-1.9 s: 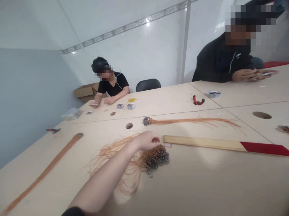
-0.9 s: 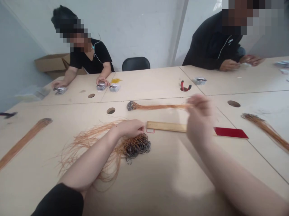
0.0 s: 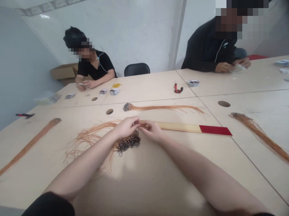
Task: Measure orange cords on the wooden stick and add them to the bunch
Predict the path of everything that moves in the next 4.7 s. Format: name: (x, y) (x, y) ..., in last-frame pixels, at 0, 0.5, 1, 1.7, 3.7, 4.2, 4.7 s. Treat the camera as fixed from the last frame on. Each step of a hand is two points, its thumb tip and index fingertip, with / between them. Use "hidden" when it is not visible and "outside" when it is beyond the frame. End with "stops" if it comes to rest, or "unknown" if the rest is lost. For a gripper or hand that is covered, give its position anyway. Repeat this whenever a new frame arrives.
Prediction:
single orange cord with metal hook: (139, 124) (140, 122) (162, 112) (168, 125) (167, 127) stops
left hand: (139, 125)/(139, 126) (138, 126)/(136, 127) (136, 128)/(135, 128) (139, 121)/(140, 118) (142, 127)/(143, 122) (141, 127)/(142, 120) (140, 128)/(140, 121)
right hand: (140, 127)/(137, 126) (146, 119)/(143, 122) (229, 78)/(213, 80) (149, 120)/(148, 123) unknown

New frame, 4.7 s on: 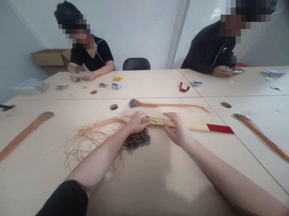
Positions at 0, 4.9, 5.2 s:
right hand: (166, 123)/(163, 114) (165, 116)/(161, 111) (157, 124)/(153, 120)

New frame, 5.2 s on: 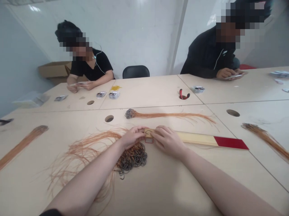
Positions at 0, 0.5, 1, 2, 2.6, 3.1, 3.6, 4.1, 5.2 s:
single orange cord with metal hook: (183, 142) (186, 146) (185, 147) (188, 145) stops

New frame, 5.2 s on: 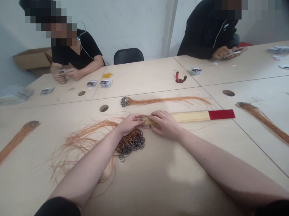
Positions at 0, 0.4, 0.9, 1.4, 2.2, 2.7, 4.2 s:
right hand: (153, 125)/(149, 119) (153, 126)/(150, 121) (153, 125)/(150, 121) (152, 123)/(150, 120) (153, 121)/(150, 120) (154, 121)/(150, 120) (152, 129)/(148, 127)

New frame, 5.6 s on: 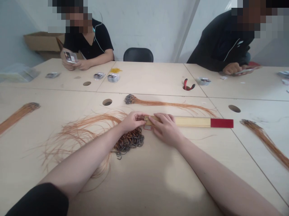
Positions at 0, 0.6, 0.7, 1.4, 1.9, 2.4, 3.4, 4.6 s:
wooden stick with red end: (189, 122) (189, 122) (189, 122) (189, 122) (189, 122) (190, 122) (194, 126) (193, 126)
right hand: (155, 127)/(149, 118) (155, 127)/(150, 118) (155, 127)/(150, 118) (156, 126)/(150, 118) (156, 126)/(149, 118) (155, 126)/(150, 118) (155, 121)/(157, 123) (155, 121)/(158, 124)

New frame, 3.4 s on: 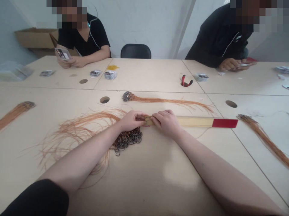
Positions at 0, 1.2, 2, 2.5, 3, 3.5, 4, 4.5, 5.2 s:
wooden stick with red end: (191, 122) (190, 122) (191, 123) (192, 122) (187, 119) (185, 119) stops
left hand: (147, 124)/(151, 118) (146, 123)/(151, 118) (144, 118)/(148, 116) (144, 120)/(148, 117) (146, 125)/(146, 121) (145, 123)/(143, 120) stops
right hand: (153, 117)/(155, 120) (153, 118)/(156, 120) (154, 121)/(154, 121) (155, 119)/(151, 117) (153, 121)/(151, 122) (154, 121)/(148, 118) (150, 125)/(147, 117) stops

